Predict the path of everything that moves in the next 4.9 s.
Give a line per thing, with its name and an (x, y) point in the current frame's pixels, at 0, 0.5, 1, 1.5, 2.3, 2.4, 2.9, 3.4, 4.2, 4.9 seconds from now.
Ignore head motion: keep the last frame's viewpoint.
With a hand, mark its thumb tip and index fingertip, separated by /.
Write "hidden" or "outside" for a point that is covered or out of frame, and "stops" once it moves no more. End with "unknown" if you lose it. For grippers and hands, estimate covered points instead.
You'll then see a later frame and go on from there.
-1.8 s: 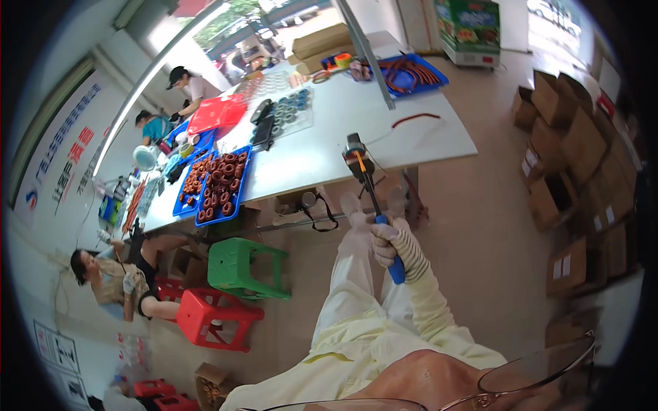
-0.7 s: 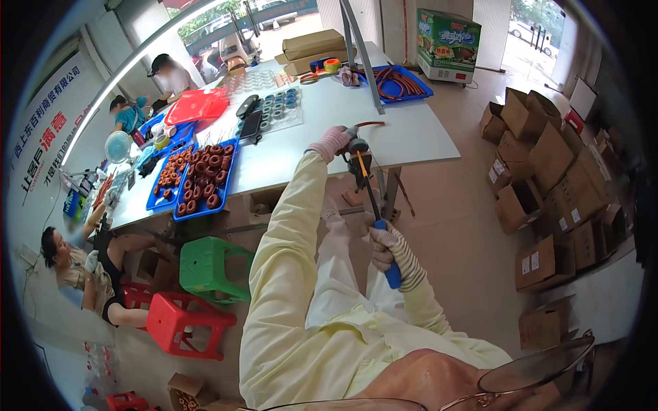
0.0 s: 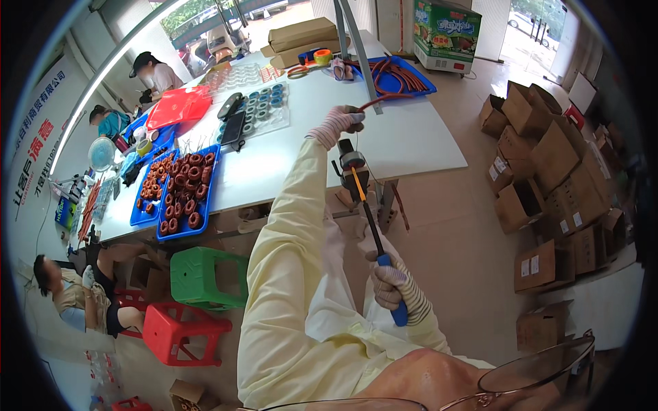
blue-handled hook tool with orange tip: (382, 257) (422, 356) (405, 269) (394, 202) (405, 252) (401, 224) (406, 274) (411, 290) (401, 223) (406, 300)
copper wire with red coiled end: (378, 100) (400, 265) (228, 186) (329, 105) (250, 151) (244, 131) (361, 131) (365, 187) (371, 116) (384, 238)
left hand: (358, 114)/(358, 115) (365, 204)/(376, 185) (281, 147)/(287, 135) (345, 115)/(357, 121) (291, 149)/(295, 138) (302, 131)/(310, 123) (318, 142)/(316, 142) (332, 180)/(324, 159) (347, 117)/(351, 118) (354, 193)/(362, 178)
right hand: (382, 270)/(373, 257) (429, 364)/(413, 351) (406, 286)/(401, 263) (406, 207)/(387, 212) (400, 272)/(398, 254) (399, 241)/(395, 230) (415, 285)/(397, 275) (402, 307)/(411, 283) (411, 225)/(390, 224) (400, 318)/(407, 296)

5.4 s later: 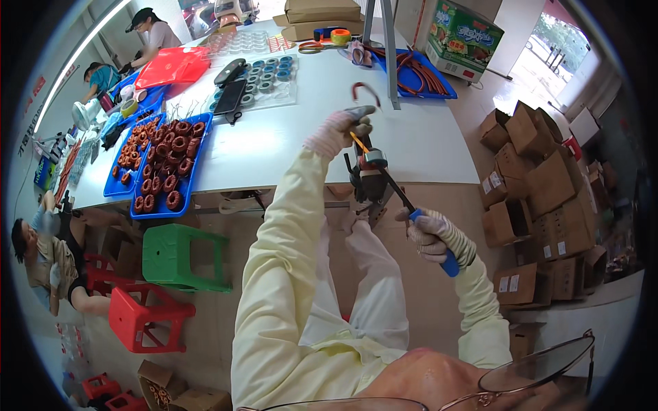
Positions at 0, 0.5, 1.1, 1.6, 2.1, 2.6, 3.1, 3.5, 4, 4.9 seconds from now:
blue-handled hook tool with orange tip: (411, 211) (425, 349) (409, 224) (417, 320) (416, 274) (398, 264) (406, 308) (401, 231) (405, 282) (416, 370)
copper wire with red coiled end: (362, 86) (450, 251) (314, 71) (401, 202) (281, 31) (413, 137) (409, 262) (341, 63) (359, 144) (457, 263)
left hand: (364, 108)/(372, 110) (355, 201)/(359, 186) (348, 103)/(355, 98) (338, 152)/(341, 132) (336, 117)/(337, 100) (339, 125)/(338, 125) (371, 192)/(388, 174) (361, 109)/(363, 96) (301, 149)/(294, 140) (331, 205)/(328, 185)
right hand: (422, 222)/(404, 221) (423, 367)/(410, 353) (417, 240)/(401, 233) (422, 333)/(408, 322) (410, 293)/(409, 273) (405, 276)/(388, 271) (396, 325)/(401, 310) (405, 246)/(393, 246) (408, 292)/(401, 296) (409, 385)/(406, 382)

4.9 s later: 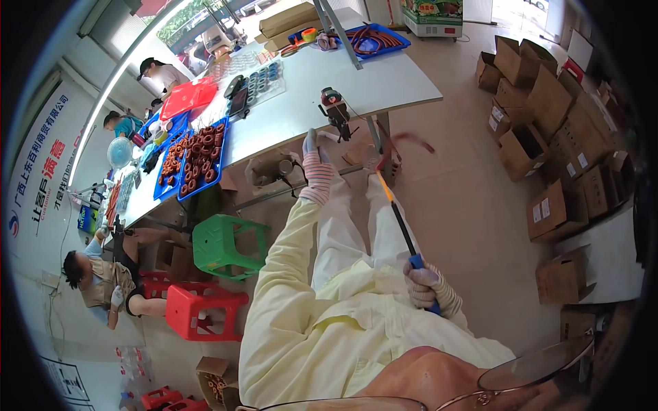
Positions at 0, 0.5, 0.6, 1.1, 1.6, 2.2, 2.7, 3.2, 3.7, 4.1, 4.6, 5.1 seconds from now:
blue-handled hook tool with orange tip: (413, 255) (430, 211) (431, 181) (363, 135) (414, 243) (361, 141) (412, 248) (363, 141) (407, 236) (371, 179) (355, 163) (362, 164)
copper wire with red coiled end: (407, 137) (438, 136) (403, 119) (373, 65) (404, 185) (354, 43) (362, 211) (327, 28) (379, 163) (385, 67) (345, 60) (350, 55)
left hand: (324, 144)/(316, 128) (334, 106)/(342, 89) (325, 86)/(330, 71) (343, 85)/(348, 81) (335, 123)/(345, 107) (336, 88)/(340, 79) (338, 125)/(349, 106) (335, 79)/(337, 69) (318, 108)/(320, 98) (334, 75)/(339, 65) (334, 91)/(339, 85) (335, 91)/(340, 86)
right hand: (411, 273)/(408, 272) (429, 226)/(430, 216) (420, 201)/(423, 191) (373, 142)/(369, 150) (412, 258)/(411, 259) (367, 151)/(358, 159) (408, 259)/(408, 261) (362, 150)/(360, 157) (404, 244)/(402, 249) (369, 188)/(368, 191) (358, 165)/(354, 180) (368, 168)/(363, 181)

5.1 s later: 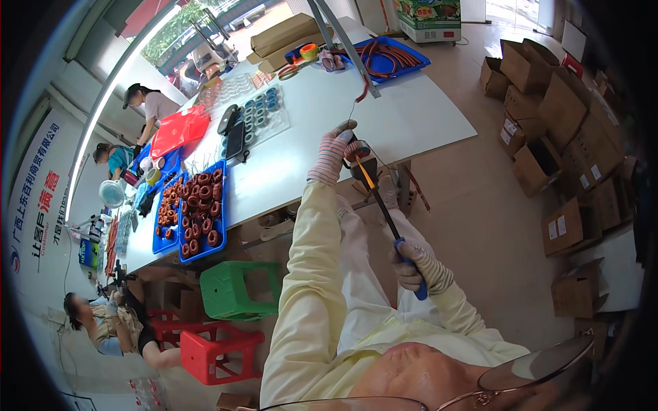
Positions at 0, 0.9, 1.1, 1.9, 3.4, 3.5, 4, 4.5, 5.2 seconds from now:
blue-handled hook tool with orange tip: (397, 237) (419, 274) (437, 297) (401, 248) (391, 224) (390, 211) (440, 308) (398, 242) (426, 289)
copper wire with red coiled end: (365, 84) (400, 195) (407, 196) (377, 76) (367, 91) (382, 106) (393, 235) (399, 85) (414, 155)
left hand: (350, 131)/(354, 124) (364, 156)/(378, 143) (372, 178)/(391, 168) (356, 102)/(363, 88) (346, 117)/(353, 106) (349, 123)/(355, 113) (337, 165)/(339, 146) (363, 111)/(373, 104) (297, 154)/(283, 148)
right hand: (404, 243)/(398, 257) (419, 298)/(423, 303) (432, 317)/(432, 316) (398, 267)/(398, 265) (390, 244)/(399, 243) (386, 234)/(396, 236) (438, 323)/(440, 327) (398, 264)/(399, 260) (422, 310)/(427, 316)

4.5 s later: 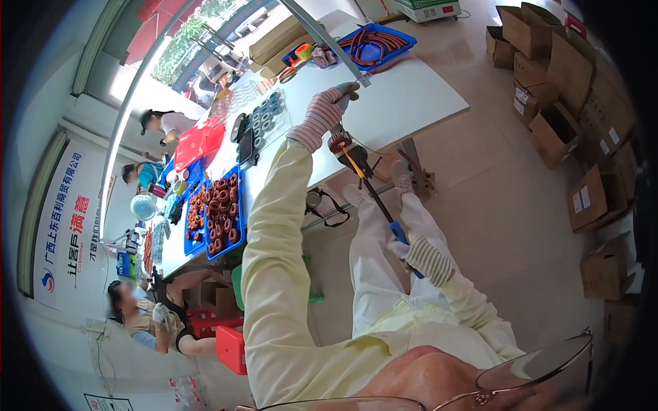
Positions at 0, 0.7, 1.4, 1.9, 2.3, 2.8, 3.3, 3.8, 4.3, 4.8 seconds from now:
blue-handled hook tool with orange tip: (392, 222) (410, 270) (450, 278) (374, 195) (396, 244) (419, 253) (379, 209) (437, 281) (370, 190) (449, 304)
copper wire with red coiled end: (378, 70) (398, 135) (412, 208) (372, 96) (388, 120) (410, 157) (330, 101) (438, 177) (346, 91) (416, 192)
left hand: (348, 102)/(357, 93) (297, 150)/(285, 146) (360, 147)/(371, 140) (340, 114)/(346, 107) (310, 133)/(306, 124) (356, 113)/(363, 106) (316, 135)/(316, 127) (356, 127)/(363, 119) (333, 124)/(338, 117) (341, 149)/(344, 121)
right hand: (391, 243)/(395, 239) (407, 287)/(414, 294) (447, 297)/(448, 290) (372, 218)/(376, 220) (400, 262)/(405, 267) (418, 276)/(419, 270) (382, 233)/(390, 243) (432, 303)/(433, 301) (376, 211)/(373, 222) (451, 322)/(453, 325)

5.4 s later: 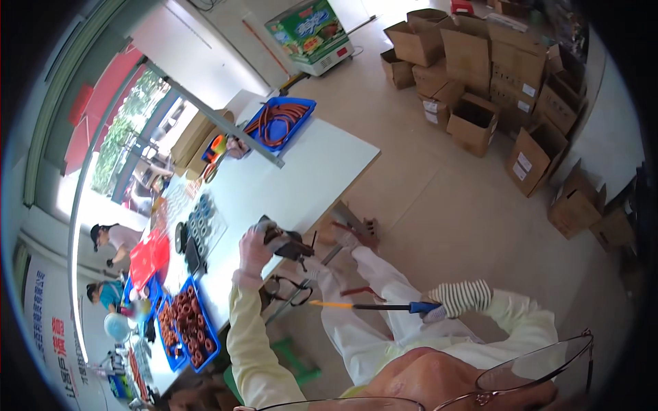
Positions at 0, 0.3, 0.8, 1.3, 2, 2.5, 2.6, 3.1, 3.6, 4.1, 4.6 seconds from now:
blue-handled hook tool with orange tip: (406, 307) (290, 188) (276, 198) stops
copper wire with red coiled end: (357, 291) (357, 291) (357, 291) (373, 241) (370, 218) (301, 158) (296, 151) (302, 168) (329, 164) stops
left hand: (284, 239)/(274, 227) (289, 239)/(277, 227) (281, 236)/(275, 227) (287, 234)/(275, 222) (291, 240)/(280, 222) (296, 255)/(280, 224) (296, 247)/(280, 225) (283, 235)/(276, 217) (281, 239)/(275, 221) stops
right hand: (417, 309)/(418, 299) (314, 206)/(315, 194) (284, 214)/(279, 213) (319, 218)/(326, 213) (356, 206)/(345, 222) (307, 146)/(303, 155) (301, 150)/(298, 158) (301, 155)/(300, 162) (308, 236)/(295, 248) (301, 246)/(314, 268) (291, 257)/(297, 253)

